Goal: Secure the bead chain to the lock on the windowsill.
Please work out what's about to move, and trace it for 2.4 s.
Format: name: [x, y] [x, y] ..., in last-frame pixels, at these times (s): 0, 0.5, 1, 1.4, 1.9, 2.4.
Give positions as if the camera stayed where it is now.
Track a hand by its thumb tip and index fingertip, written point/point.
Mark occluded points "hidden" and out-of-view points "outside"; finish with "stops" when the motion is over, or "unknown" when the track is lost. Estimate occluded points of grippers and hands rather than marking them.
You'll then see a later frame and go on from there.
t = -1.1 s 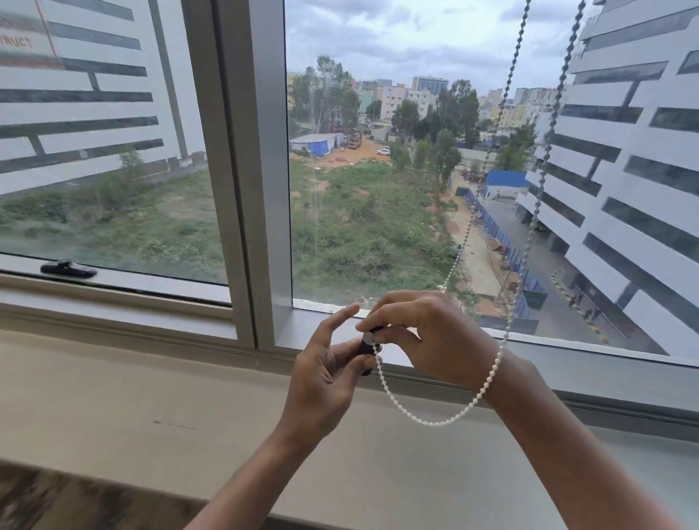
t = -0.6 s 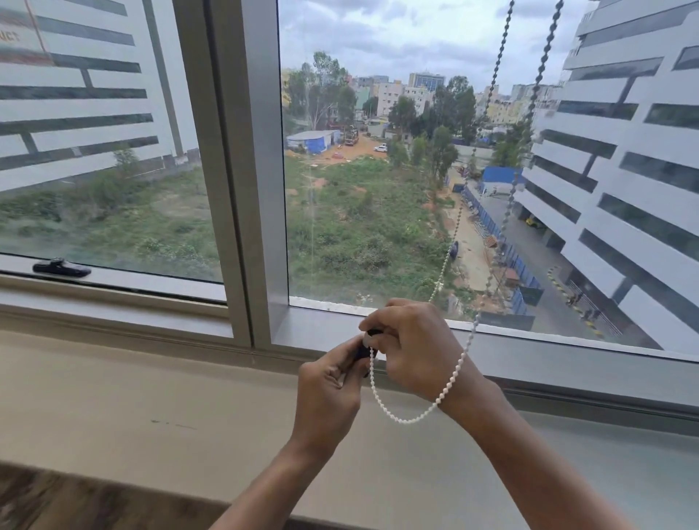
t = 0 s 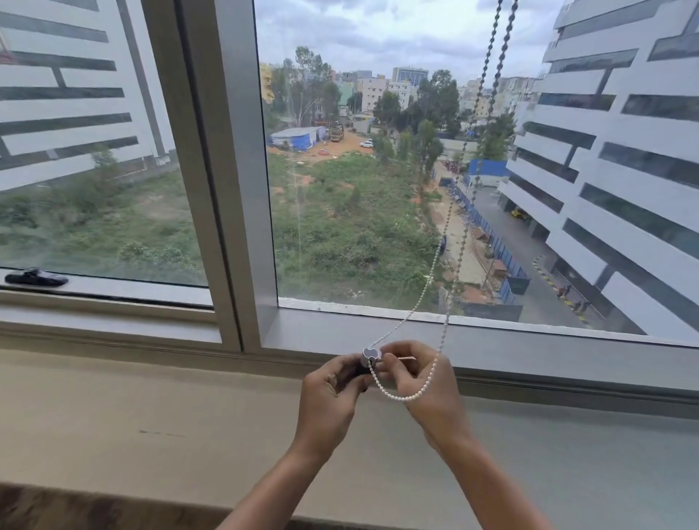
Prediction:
white bead chain loop: [449, 301] [412, 247] [424, 239] [427, 236] [424, 233] [424, 227]
left hand: [367, 379]/[371, 361] [379, 398]/[381, 384] [386, 394]/[391, 377] [389, 383]/[393, 358] [385, 382]/[393, 357] [379, 384]/[385, 361]
right hand: [387, 359]/[384, 354] [387, 392]/[381, 381] [391, 385]/[388, 375] [393, 376]/[389, 366] [395, 373]/[392, 363] [397, 376]/[395, 366]

